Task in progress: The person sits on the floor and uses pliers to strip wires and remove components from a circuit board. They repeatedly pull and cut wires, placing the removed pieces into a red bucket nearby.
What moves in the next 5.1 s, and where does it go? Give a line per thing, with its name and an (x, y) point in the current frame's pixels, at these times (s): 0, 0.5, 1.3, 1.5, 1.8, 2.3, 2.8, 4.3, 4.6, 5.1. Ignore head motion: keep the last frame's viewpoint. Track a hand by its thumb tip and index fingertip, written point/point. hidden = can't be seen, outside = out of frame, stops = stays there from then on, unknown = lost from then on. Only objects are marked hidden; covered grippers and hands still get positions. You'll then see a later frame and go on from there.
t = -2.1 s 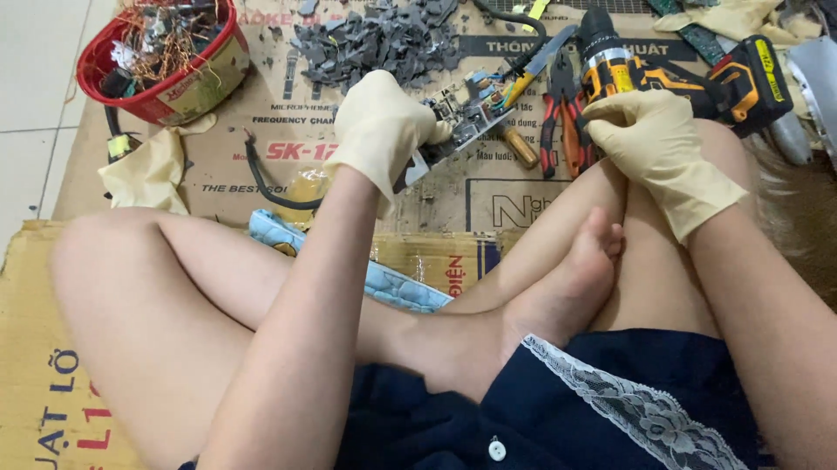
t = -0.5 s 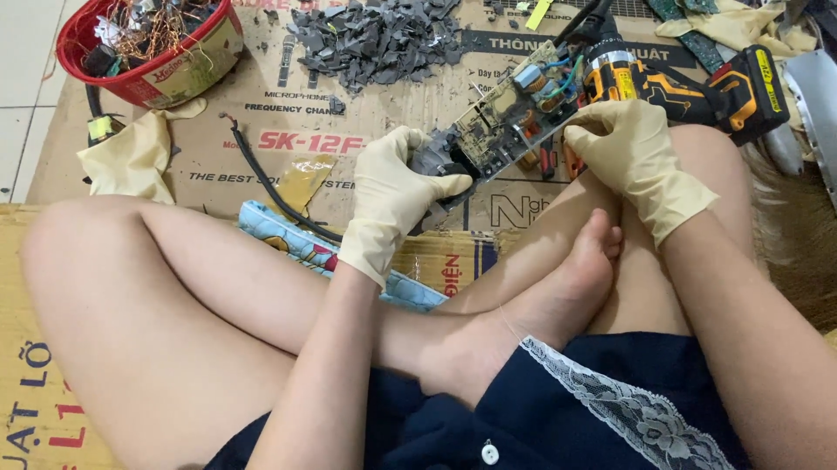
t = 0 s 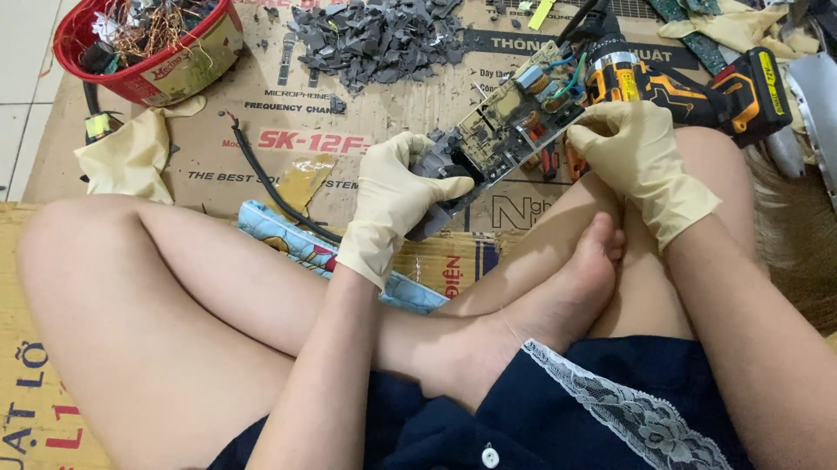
circuit board assembly with black cables: (502, 128) (506, 138) (503, 137) (507, 133) (463, 118) (451, 113) (455, 112) (451, 131) (451, 150) (448, 147)
red and black pliers: (560, 154) (560, 154) (560, 154) (560, 154) (560, 154) (560, 154) (560, 154) (573, 95) (574, 87) (523, 130)
left hand: (463, 175)/(434, 153) (463, 183)/(437, 160) (461, 186)/(444, 164) (459, 190)/(439, 161) (450, 172)/(415, 158) (440, 163)/(405, 157) (442, 174)/(409, 166) (428, 168)/(393, 158) (430, 185)/(398, 172) (422, 184)/(395, 172)
right hand: (576, 125)/(573, 117) (576, 130)/(578, 127) (565, 133)/(566, 124) (578, 113)/(582, 119) (519, 127)/(509, 131) (425, 141)/(432, 137) (440, 146)/(444, 141) (518, 127)/(584, 126) (543, 126)/(581, 115) (523, 157)/(529, 165)

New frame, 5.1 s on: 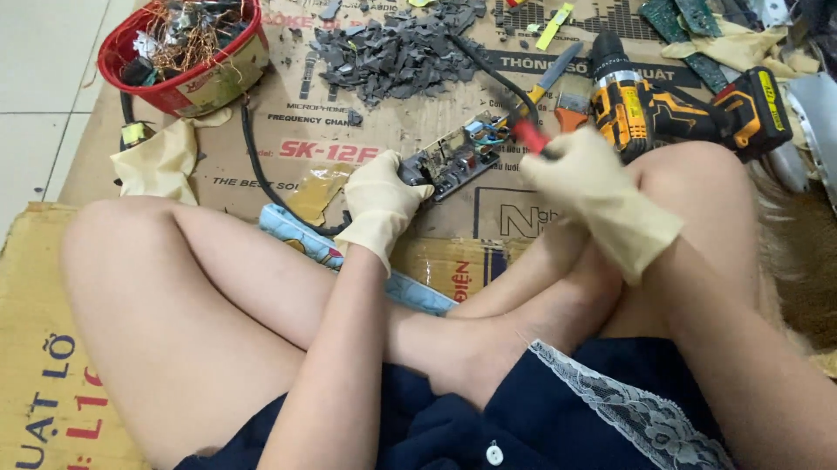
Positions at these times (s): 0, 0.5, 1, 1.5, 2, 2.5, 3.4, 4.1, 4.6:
circuit board assembly with black cables: (452, 158) (457, 160) (457, 156) (452, 158) (450, 155) (454, 156) (436, 173) (428, 175) (443, 170)
red and black pliers: (528, 133) (470, 189) (476, 182) (454, 176) (447, 181) (433, 208) (252, 41) (203, 39) (443, 138)
right hand: (523, 167)/(529, 176) (502, 222)/(509, 209) (511, 215)/(516, 210) (499, 201)/(508, 191) (492, 213)/(501, 206) (460, 231)/(462, 227) (342, 87)/(350, 61) (293, 71)/(297, 66) (494, 184)/(497, 178)

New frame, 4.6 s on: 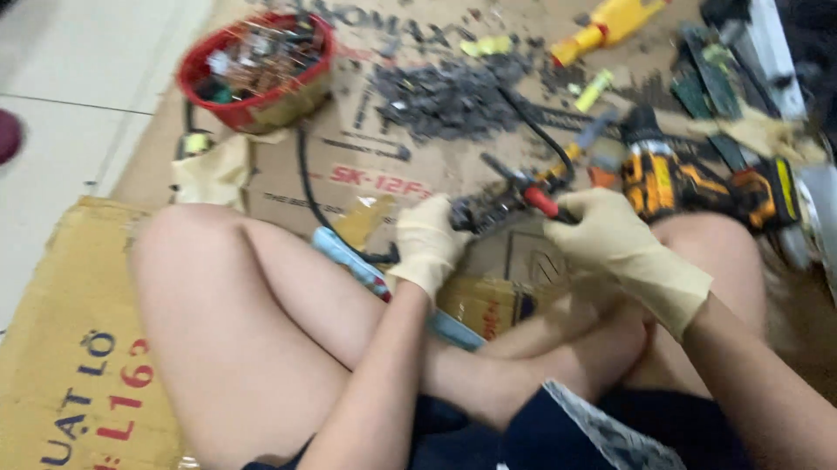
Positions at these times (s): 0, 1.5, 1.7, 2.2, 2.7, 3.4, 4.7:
red and black pliers: (534, 196) (528, 243) (533, 253) (532, 229) (533, 220) (529, 218) (518, 258)
right hand: (551, 231)/(551, 225) (534, 252)/(560, 265) (516, 265)/(535, 276) (560, 256)/(553, 250) (563, 250)/(560, 230) (553, 238)/(552, 215) (542, 269)/(534, 278)

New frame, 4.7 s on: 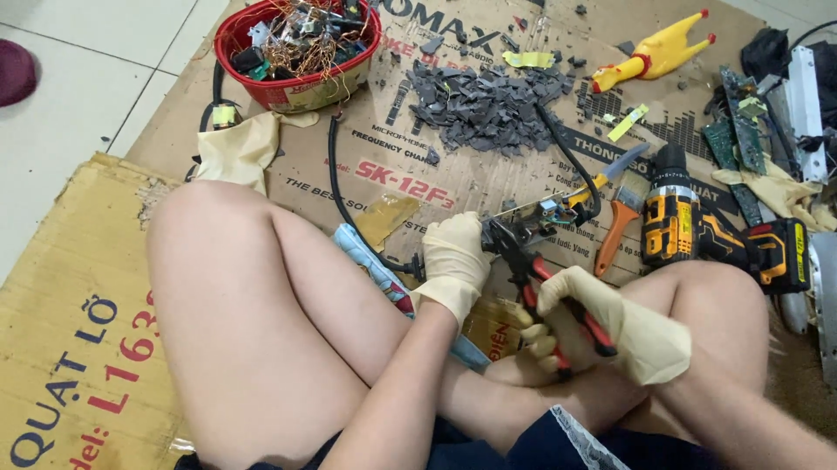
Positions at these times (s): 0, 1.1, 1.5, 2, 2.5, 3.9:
circuit board assembly with black cables: (528, 223) (527, 238) (520, 240) (499, 249) (489, 244) (516, 236)
red and black pliers: (536, 282) (534, 297) (529, 292) (454, 172) (387, 102) (625, 205)
left hand: (483, 252)/(474, 235) (478, 267)/(472, 250) (482, 274)/(474, 240) (478, 261)/(469, 245) (463, 255)/(464, 239) (474, 258)/(468, 243)
right hand: (559, 296)/(551, 305) (532, 323)/(513, 314) (512, 323)/(512, 319) (465, 206)/(466, 209) (396, 127)/(435, 85) (621, 208)/(636, 236)

